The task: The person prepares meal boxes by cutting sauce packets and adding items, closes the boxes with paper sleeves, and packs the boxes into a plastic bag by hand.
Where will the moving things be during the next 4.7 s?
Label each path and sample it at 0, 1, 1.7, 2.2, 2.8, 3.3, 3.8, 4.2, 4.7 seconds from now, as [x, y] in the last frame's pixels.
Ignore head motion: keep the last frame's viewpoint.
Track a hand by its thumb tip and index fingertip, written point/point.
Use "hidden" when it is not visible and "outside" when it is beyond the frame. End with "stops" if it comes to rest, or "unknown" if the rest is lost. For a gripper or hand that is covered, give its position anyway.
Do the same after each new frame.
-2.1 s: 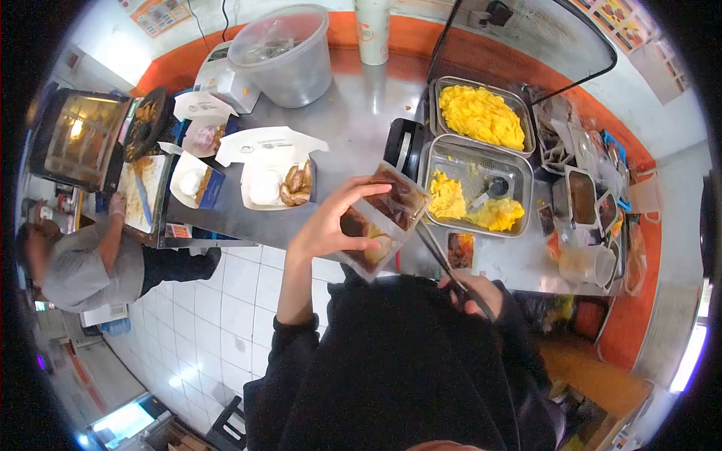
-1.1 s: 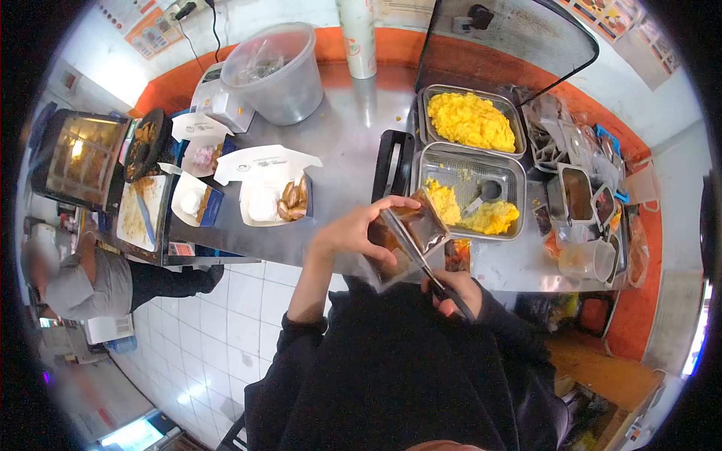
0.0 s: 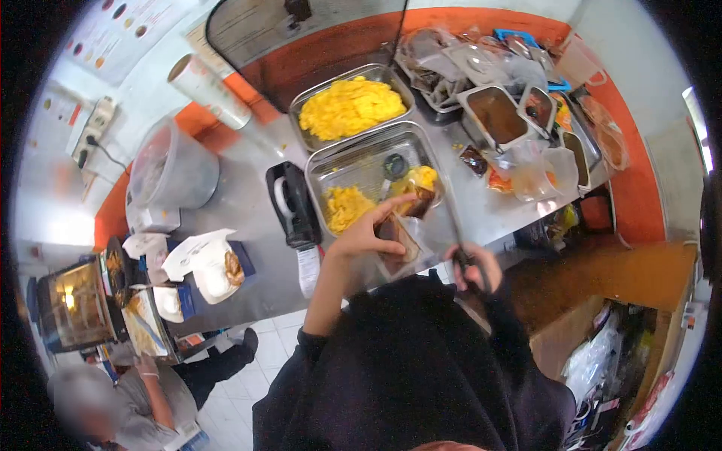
dark sauce packet: [415, 203] [391, 156] [349, 219] [251, 231] stops
brown sauce packet: [396, 245] [385, 172] [218, 256] [205, 266] [205, 266] [205, 266] [205, 266] [205, 266] hidden
black-handled scissors: [463, 255] hidden hidden hidden [513, 182] stops
meal box with rice and sliced chicken: [219, 273] [219, 273] [219, 273] [220, 276] [250, 242] stops
meal box with rice and brown fried meat: hidden [184, 286] [184, 286] [184, 287] [208, 271] stops
small clear sauce bag: hidden hidden hidden hidden hidden hidden hidden [453, 209] [422, 331]
left hand: [405, 257]/[413, 201] [364, 184]/[344, 168] [184, 278]/[179, 276] [181, 303]/[179, 298] [232, 284]/[229, 274] [258, 275]/[248, 262] [277, 272]/[265, 259] [306, 278]/[304, 258] [402, 335]/[402, 332]
right hand: [462, 271]/[449, 257] [466, 163]/[469, 149] [291, 240]/[290, 231] [234, 278]/[249, 272] [275, 249]/[281, 234] [482, 201]/[487, 188] [504, 154]/[505, 155] [459, 208]/[458, 207] [441, 333]/[448, 327]

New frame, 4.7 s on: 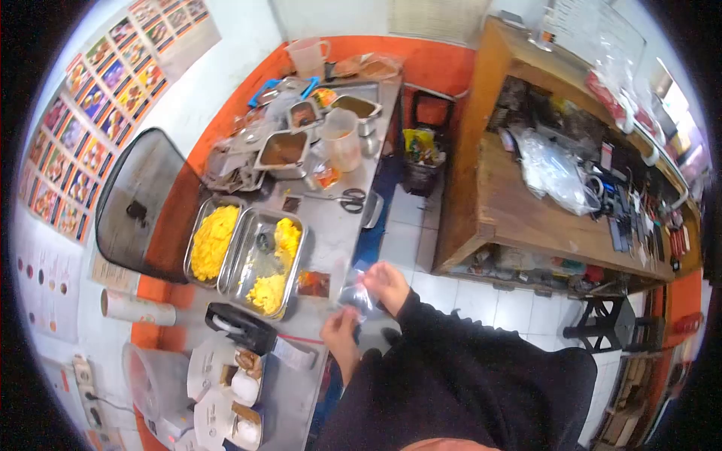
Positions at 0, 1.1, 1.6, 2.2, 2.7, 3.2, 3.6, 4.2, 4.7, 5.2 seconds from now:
small clear sauce bag: [357, 294] [442, 178] [366, 157] [267, 152] [250, 180] [211, 162] [225, 133] [254, 121] stops
small black ladle: hidden hidden [290, 164] [290, 164] [285, 155] [282, 165] [276, 135] [268, 109] [267, 112] hidden
left hand: [348, 310]/[349, 310] [434, 177]/[430, 180] [351, 145]/[347, 142] [276, 152]/[253, 148] [257, 174]/[241, 181] [225, 149]/[196, 167] [236, 126]/[218, 129] [265, 115]/[249, 115] [260, 118]/[242, 115] [261, 112]/[242, 113]
right hand: [366, 280]/[369, 273] [435, 170]/[435, 167] [366, 156]/[355, 147] [275, 142]/[274, 138] [289, 156]/[286, 150] [290, 160]/[292, 159] [287, 133]/[286, 131] [283, 106]/[277, 100] [283, 111]/[280, 110] [262, 116]/[262, 107]

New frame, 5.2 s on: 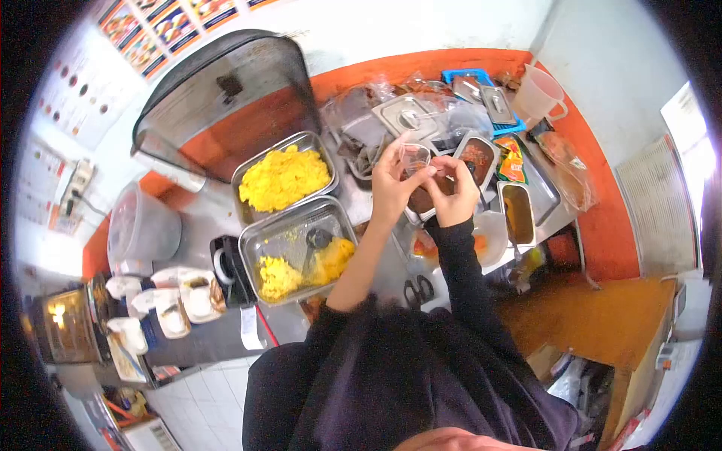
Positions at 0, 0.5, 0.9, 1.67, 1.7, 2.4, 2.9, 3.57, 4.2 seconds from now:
small clear sauce bag: [415, 165] [384, 272] [298, 362] [179, 385] [178, 383] hidden hidden hidden hidden
left hand: [431, 169]/[411, 136] [366, 272]/[361, 270] [285, 369]/[280, 367] [173, 382]/[172, 381] [172, 380]/[172, 379] [155, 350]/[151, 352] [258, 350]/[247, 343] [252, 377]/[241, 377] [254, 379]/[248, 378]
right hand: [427, 172]/[438, 162] [409, 256]/[407, 248] [309, 343]/[307, 341] [183, 381]/[168, 370] [182, 380]/[166, 368] [335, 408]/[332, 385] [363, 385]/[347, 367] [370, 236]/[369, 226] [424, 232]/[427, 225]

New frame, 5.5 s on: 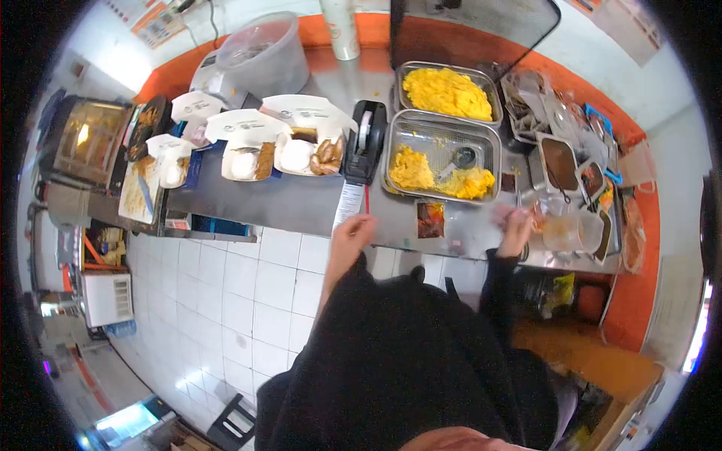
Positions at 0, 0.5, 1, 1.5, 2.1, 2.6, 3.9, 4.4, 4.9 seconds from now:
small clear sauce bag: [503, 215] [392, 243] [347, 268] [294, 270] [295, 222] [439, 190] [572, 98] [585, 131] [587, 125]
small black ladle: hidden hidden hidden hidden hidden hidden [579, 158] [603, 141] [603, 136]
left hand: [374, 228]/[374, 223] [382, 244]/[379, 243] [339, 268]/[336, 268] [279, 259]/[278, 257] [290, 233]/[280, 208] [448, 202]/[441, 173] [579, 106]/[576, 87] [592, 144]/[591, 124] [592, 136]/[592, 114]
right hand: [513, 213]/[513, 211] [402, 232]/[406, 224] [342, 260]/[345, 255] [292, 254]/[289, 247] [285, 232]/[281, 210] [509, 186]/[511, 182] [577, 174]/[579, 176] [602, 165]/[604, 162] [601, 160]/[603, 158]

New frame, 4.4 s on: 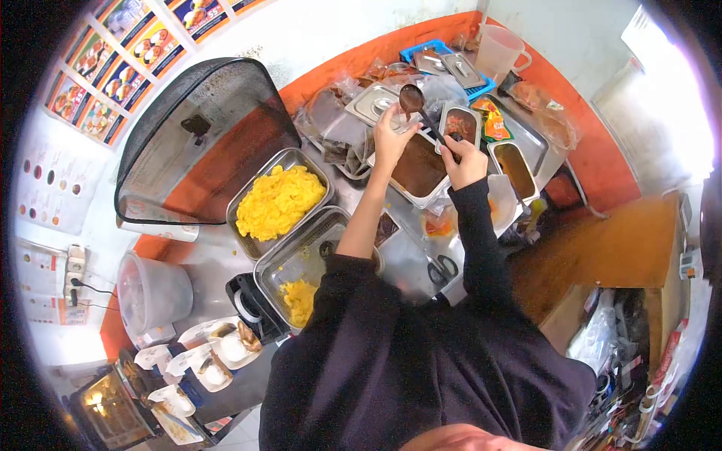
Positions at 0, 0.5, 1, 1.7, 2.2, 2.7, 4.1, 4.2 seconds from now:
small clear sauce bag: [402, 121] [397, 117] [384, 159] [305, 340] [278, 413] [161, 404] hidden hidden
black mesh food cover: [201, 144] [201, 144] [201, 144] [201, 144] [201, 144] [207, 240] [297, 278] [297, 278]
red pen: [304, 351] [304, 351] [304, 351] [304, 351] [304, 351] [304, 351] [294, 364] [296, 357]
left hand: [420, 125]/[401, 105] [411, 122]/[390, 99] [400, 161]/[370, 134] [298, 345]/[287, 348] [267, 411]/[266, 411] [159, 409]/[162, 409] [294, 379]/[293, 372] [296, 378]/[295, 370]
right hand: [444, 147]/[446, 138] [439, 144]/[441, 135] [390, 171]/[404, 150] [308, 318]/[306, 313] [227, 300]/[189, 294] [198, 248]/[173, 238] [291, 359]/[292, 355] [290, 353]/[289, 350]

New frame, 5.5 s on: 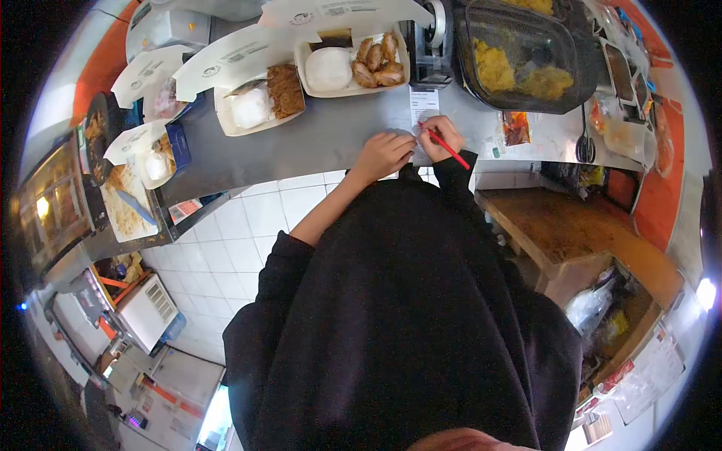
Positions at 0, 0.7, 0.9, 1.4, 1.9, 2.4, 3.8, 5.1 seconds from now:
red pen: [444, 147] [451, 155] [467, 147] [486, 147] [454, 155] [459, 155] [471, 158] [478, 139]
left hand: [411, 156]/[413, 145] [405, 156]/[413, 148] [404, 158]/[411, 153] [402, 162]/[409, 158] [404, 160]/[413, 157] [405, 159]/[411, 157] [403, 162]/[409, 160] [389, 154]/[399, 150]
right hand: [428, 126]/[430, 125] [431, 138]/[434, 136] [447, 129]/[448, 127] [466, 122]/[468, 121] [435, 138]/[438, 137] [439, 135]/[441, 135] [448, 142]/[453, 143] [456, 132]/[459, 131]

